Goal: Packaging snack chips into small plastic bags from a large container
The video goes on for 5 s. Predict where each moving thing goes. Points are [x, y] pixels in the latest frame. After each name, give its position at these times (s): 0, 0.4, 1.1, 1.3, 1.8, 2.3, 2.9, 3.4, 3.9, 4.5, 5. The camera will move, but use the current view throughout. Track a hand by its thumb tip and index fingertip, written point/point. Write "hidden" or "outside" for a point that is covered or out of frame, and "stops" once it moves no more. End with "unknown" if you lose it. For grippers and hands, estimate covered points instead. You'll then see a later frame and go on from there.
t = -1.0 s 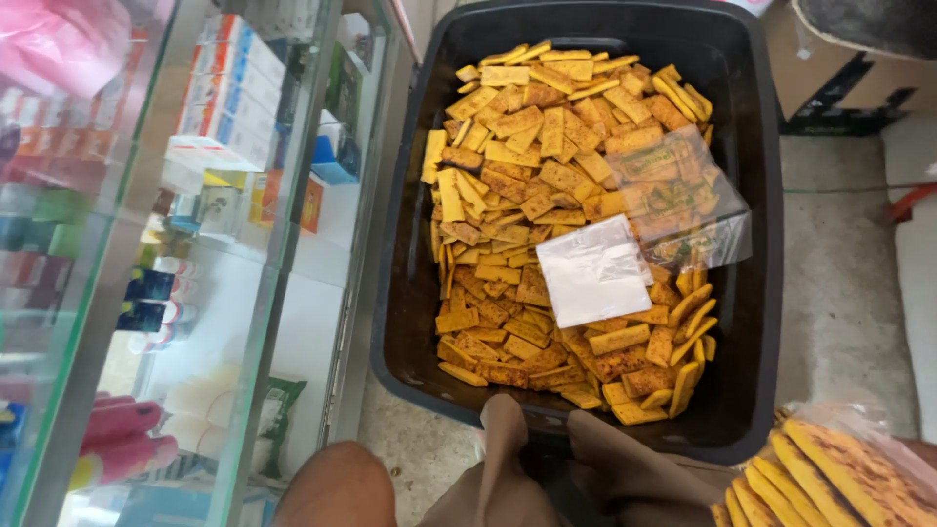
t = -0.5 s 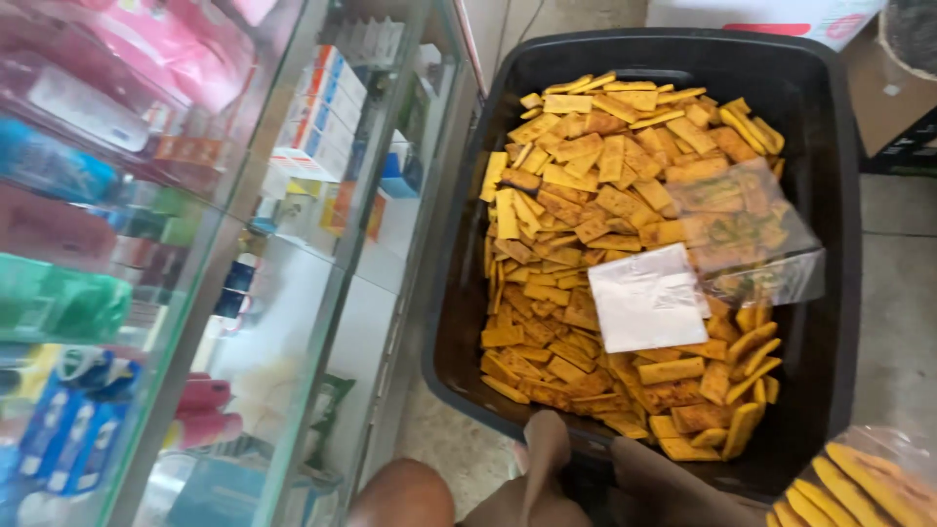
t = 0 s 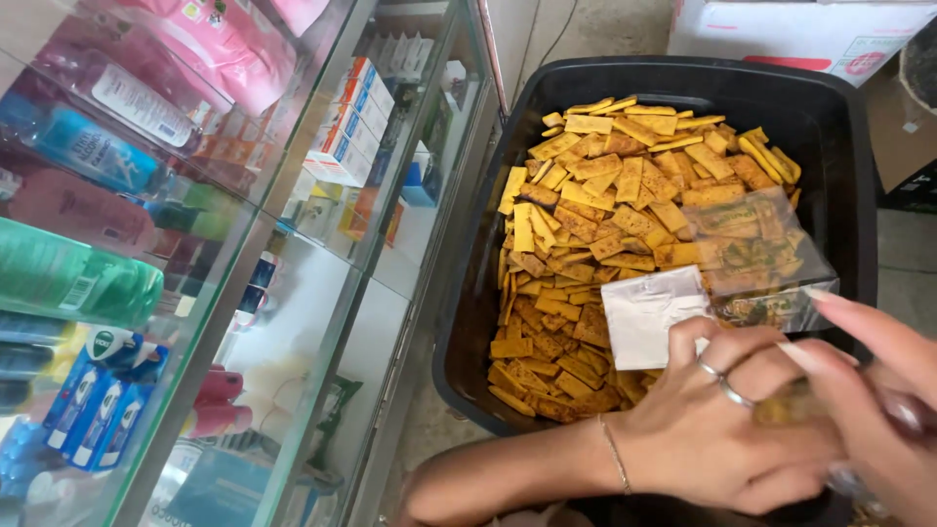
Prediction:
small clear plastic bag with chips: [813, 414] [726, 325] [662, 298] [695, 304] [663, 313] [682, 320] [696, 319] [701, 315] stops
small stack of yellow chips: hidden hidden hidden hidden hidden hidden hidden [591, 359] [608, 330] [609, 319] [620, 307]
left hand: [831, 470]/[838, 442] [720, 311]/[664, 329] [633, 284]/[657, 279] [567, 253]/[572, 249] [524, 337]/[529, 342] [560, 390]/[563, 383] [566, 424]/[574, 404] [600, 356]/[612, 344] [607, 314]/[627, 312] [620, 316]/[626, 295] [623, 303]/[627, 284]
right hand: [809, 356]/[815, 296] [704, 332]/[720, 263] [709, 313]/[677, 267] [735, 315]/[701, 267] [720, 318]/[688, 274] [722, 318]/[691, 282] [736, 323]/[707, 280] [740, 318]/[719, 280] stops

